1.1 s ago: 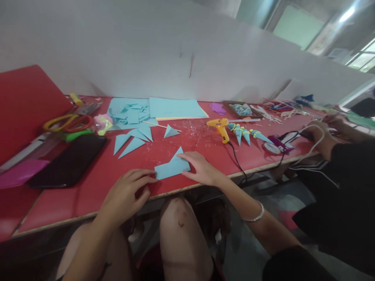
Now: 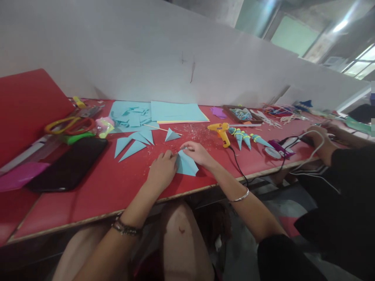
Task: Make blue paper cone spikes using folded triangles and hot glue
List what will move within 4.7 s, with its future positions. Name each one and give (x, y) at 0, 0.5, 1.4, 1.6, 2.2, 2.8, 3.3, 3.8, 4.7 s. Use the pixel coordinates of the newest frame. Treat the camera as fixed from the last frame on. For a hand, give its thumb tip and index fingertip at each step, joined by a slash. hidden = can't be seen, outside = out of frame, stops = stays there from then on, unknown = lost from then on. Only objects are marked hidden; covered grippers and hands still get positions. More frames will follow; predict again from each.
blue paper sheet folded into a triangle: (184, 165) (183, 165) (184, 167) (184, 168) (184, 168) (184, 167) (183, 168) (180, 166) (174, 162)
blue paper offcut strip: hidden hidden (190, 158) (192, 159) (199, 164) (205, 163) (183, 132) (139, 115) hidden
left hand: (174, 163)/(177, 154) (174, 163)/(177, 154) (174, 163)/(177, 154) (175, 163)/(177, 154) (174, 163)/(177, 153) (174, 163)/(177, 154) (175, 164)/(176, 156) (174, 166)/(175, 161) (167, 170)/(168, 159)
right hand: (184, 150)/(180, 151) (188, 155)/(183, 152) (194, 160)/(190, 150) (195, 160)/(192, 152) (203, 162)/(198, 156) (209, 162)/(204, 156) (189, 136)/(188, 130) (147, 120)/(142, 123) (178, 167)/(172, 146)

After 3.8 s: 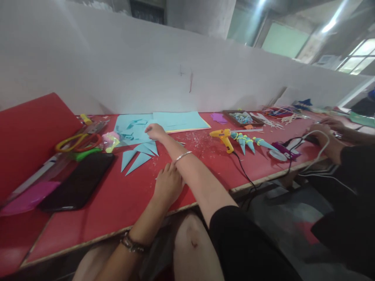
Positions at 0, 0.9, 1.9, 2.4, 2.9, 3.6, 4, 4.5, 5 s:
blue paper sheet folded into a triangle: (186, 175) (180, 172) (183, 190) (178, 183) stops
left hand: (180, 175)/(181, 170) (174, 180)/(174, 169) (169, 201)/(181, 190) (170, 195)/(171, 192) (170, 193)/(167, 196) (166, 189)/(160, 197) stops
right hand: (151, 131)/(147, 135) (185, 177)/(177, 156) (197, 189)/(190, 191) (190, 185)/(189, 187) (193, 183)/(193, 186) (189, 179)/(195, 184) (190, 179)/(197, 184) (190, 177)/(195, 183) (188, 175)/(194, 181)

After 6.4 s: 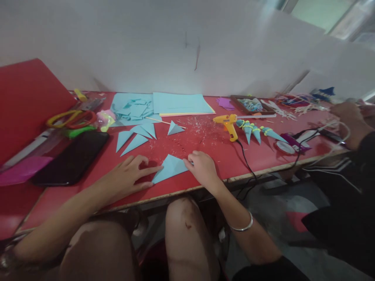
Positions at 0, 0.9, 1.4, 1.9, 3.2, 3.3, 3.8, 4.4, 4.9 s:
blue paper sheet folded into a triangle: (171, 168) (171, 167) (172, 167) (170, 165) (164, 130) (164, 135) (160, 155) (163, 138) (164, 141)
left hand: (150, 180)/(160, 169) (149, 179)/(159, 168) (148, 180)/(158, 169) (156, 182)/(160, 160) (157, 132)/(155, 138) (159, 132)/(158, 133) (159, 138)/(159, 145) (137, 140)/(137, 147) (157, 143)/(152, 148)
right hand: (185, 159)/(190, 166) (186, 186)/(179, 172) (202, 178)/(195, 166) (189, 168)/(183, 157) (169, 117)/(169, 122) (166, 121)/(170, 127) (156, 131)/(170, 139) (174, 115)/(179, 127) (169, 119)/(172, 130)

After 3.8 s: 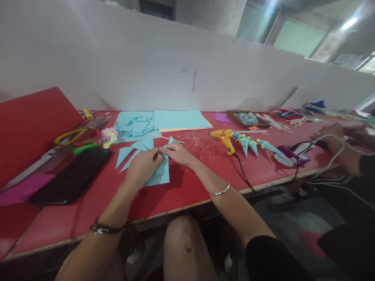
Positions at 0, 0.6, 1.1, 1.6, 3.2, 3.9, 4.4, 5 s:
blue paper sheet folded into a triangle: (160, 171) (163, 154) (164, 157) (162, 166) (154, 147) (160, 148) (156, 146) (144, 142)
left hand: (159, 154)/(159, 160) (138, 157)/(137, 163) (156, 159)/(152, 163) (157, 159)/(150, 173) (153, 154)/(149, 144) (157, 161)/(149, 143) (147, 154)/(143, 164) (140, 151)/(145, 157)
right hand: (156, 148)/(170, 155) (173, 132)/(179, 143) (169, 136)/(172, 146) (158, 157)/(158, 158) (163, 153)/(162, 150) (164, 142)/(161, 144) (164, 149)/(160, 145) (161, 148)/(159, 140)

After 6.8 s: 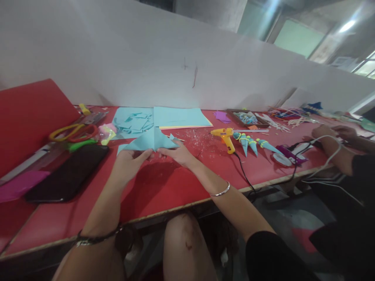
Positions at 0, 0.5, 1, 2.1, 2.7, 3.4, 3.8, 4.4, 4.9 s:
blue paper sheet folded into a triangle: (151, 141) (151, 144) (153, 152) (152, 152) (147, 150) (148, 150) (148, 151) (149, 150) (153, 155)
left hand: (153, 150)/(151, 158) (155, 153)/(153, 156) (157, 160)/(156, 159) (157, 155)/(153, 158) (155, 153)/(150, 157) (156, 152)/(153, 152) (157, 153)/(153, 159) (153, 151)/(145, 161) (162, 159)/(149, 167)
right hand: (155, 151)/(160, 154) (154, 153)/(157, 153) (155, 161)/(156, 159) (152, 163)/(152, 164) (153, 151)/(160, 158) (155, 148)/(161, 165) (155, 150)/(162, 163) (153, 156)/(160, 164) (154, 156)/(153, 161)

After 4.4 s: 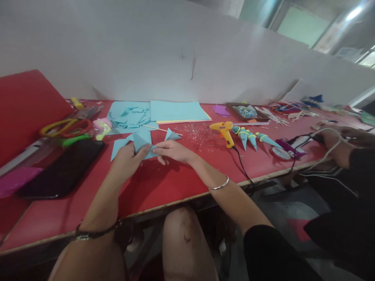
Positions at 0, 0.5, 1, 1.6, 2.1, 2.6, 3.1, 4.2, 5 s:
blue paper sheet folded into a triangle: (145, 145) (150, 150) (155, 144) (152, 144) (153, 143) (155, 147) (153, 147) (152, 142) (152, 146)
left hand: (150, 146)/(141, 157) (158, 154)/(145, 162) (151, 145)/(142, 160) (145, 143)/(141, 158) (149, 147)/(147, 159) (155, 149)/(148, 164) (148, 145)/(140, 163) (155, 149)/(150, 162) (153, 149)/(144, 161)
right hand: (150, 152)/(157, 159) (151, 151)/(150, 156) (152, 139)/(159, 149) (152, 154)/(148, 143) (152, 145)/(156, 146) (150, 147)/(154, 139) (149, 146)/(156, 153) (149, 145)/(157, 146) (146, 154)/(153, 156)

